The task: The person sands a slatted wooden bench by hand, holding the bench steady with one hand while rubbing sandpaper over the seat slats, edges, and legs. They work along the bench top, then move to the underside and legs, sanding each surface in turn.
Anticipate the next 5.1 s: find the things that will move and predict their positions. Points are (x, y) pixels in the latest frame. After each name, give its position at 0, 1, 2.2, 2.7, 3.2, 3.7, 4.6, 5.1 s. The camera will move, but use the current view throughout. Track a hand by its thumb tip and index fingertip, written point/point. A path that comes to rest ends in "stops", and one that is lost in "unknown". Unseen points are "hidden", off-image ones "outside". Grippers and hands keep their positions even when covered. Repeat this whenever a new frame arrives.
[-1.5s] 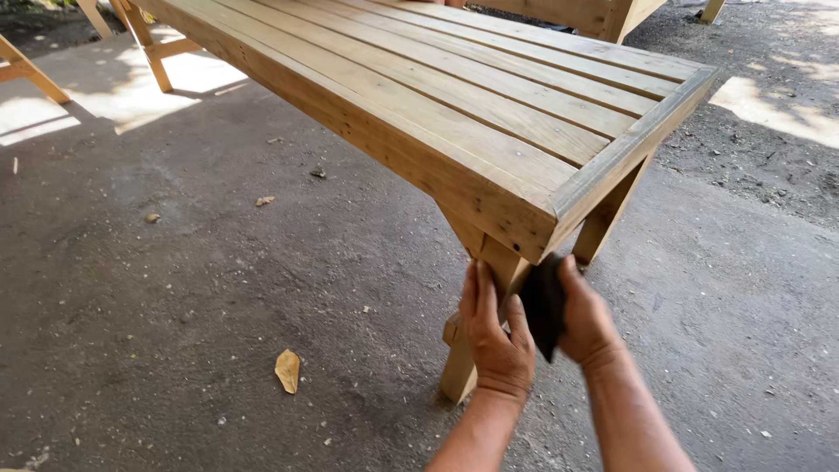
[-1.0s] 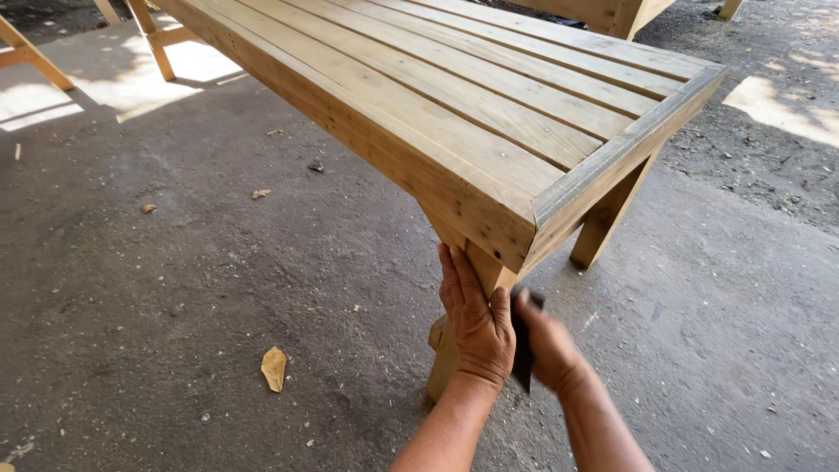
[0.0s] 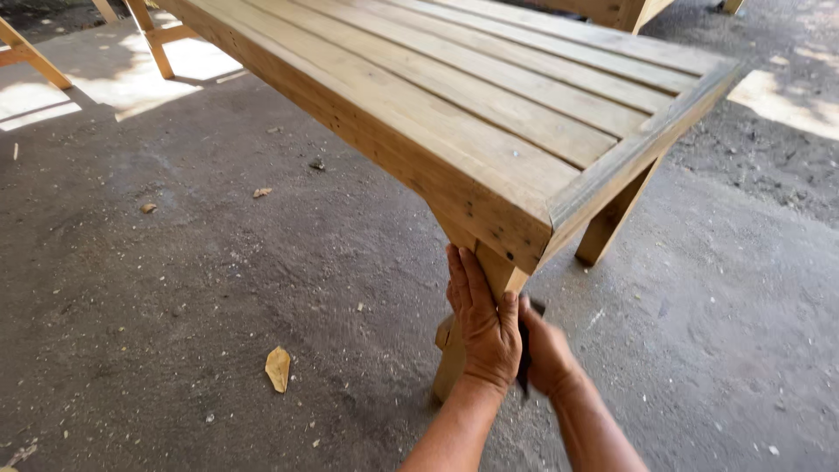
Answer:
dark sandpaper sheet: (526, 344) (519, 341) (498, 432) (510, 415) (507, 411) (501, 415) stops
left hand: (514, 290)/(460, 248) (506, 309)/(463, 259) (508, 328)/(454, 285) (510, 331)/(462, 287) (505, 330)/(458, 286) (503, 330)/(458, 285) (514, 332)/(473, 284) (508, 330)/(494, 293)
right hand: (530, 282)/(498, 280) (532, 321)/(508, 319) (484, 361)/(472, 380) (483, 347)/(463, 365) (470, 346)/(450, 363) (473, 339)/(454, 362) (488, 343)/(466, 356) (486, 369)/(475, 362)

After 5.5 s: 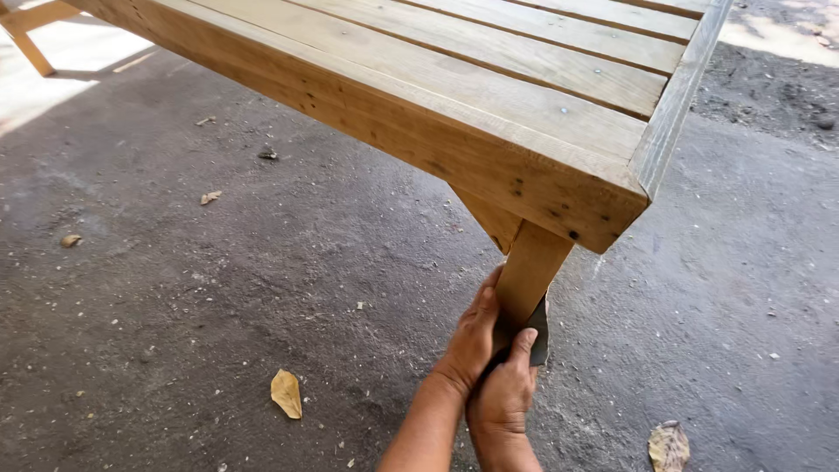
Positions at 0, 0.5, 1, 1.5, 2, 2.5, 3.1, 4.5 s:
dark sandpaper sheet: (534, 336) (540, 332) (577, 269) (565, 272) (552, 285) (544, 309) (513, 348) (483, 381)
left hand: (497, 290)/(507, 267) (502, 273)/(513, 258) (508, 259)/(518, 244) (503, 255)/(517, 237) (502, 253)/(514, 238) (490, 246)/(517, 243) (484, 248)/(521, 250) (500, 257)/(512, 254)
right hand: (526, 341)/(512, 325) (535, 332)/(520, 308) (568, 280)/(547, 256) (554, 266)/(561, 243) (555, 279)/(553, 249) (513, 277)/(563, 253) (512, 332)/(509, 315) (504, 333)/(485, 319)

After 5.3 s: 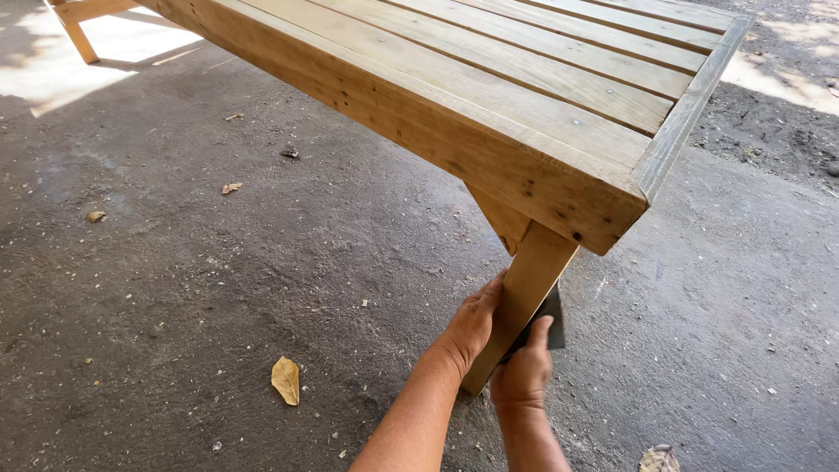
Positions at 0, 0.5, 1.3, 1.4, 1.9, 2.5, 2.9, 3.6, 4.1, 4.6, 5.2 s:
dark sandpaper sheet: (549, 320) (546, 319) (523, 343) (554, 304) (560, 286) (532, 331) (510, 368) (500, 366) (533, 310) (536, 263) (514, 320)
left hand: (499, 272)/(516, 266) (501, 269)/(515, 259) (498, 265)/(511, 259) (500, 263)/(514, 255) (505, 267)/(517, 253) (479, 273)/(504, 267) (480, 278)/(497, 268) (485, 280)/(497, 266) (482, 268)/(500, 259) (420, 265)/(480, 265) (399, 285)/(446, 275)
right hand: (547, 321)/(516, 302) (543, 319)/(525, 299) (523, 336)/(498, 331) (546, 310)/(549, 280) (591, 280)/(559, 266) (549, 296)/(519, 292) (520, 329)/(493, 330) (528, 332)/(498, 328) (533, 295)/(535, 268) (496, 306)/(495, 269) (520, 337)/(484, 325)

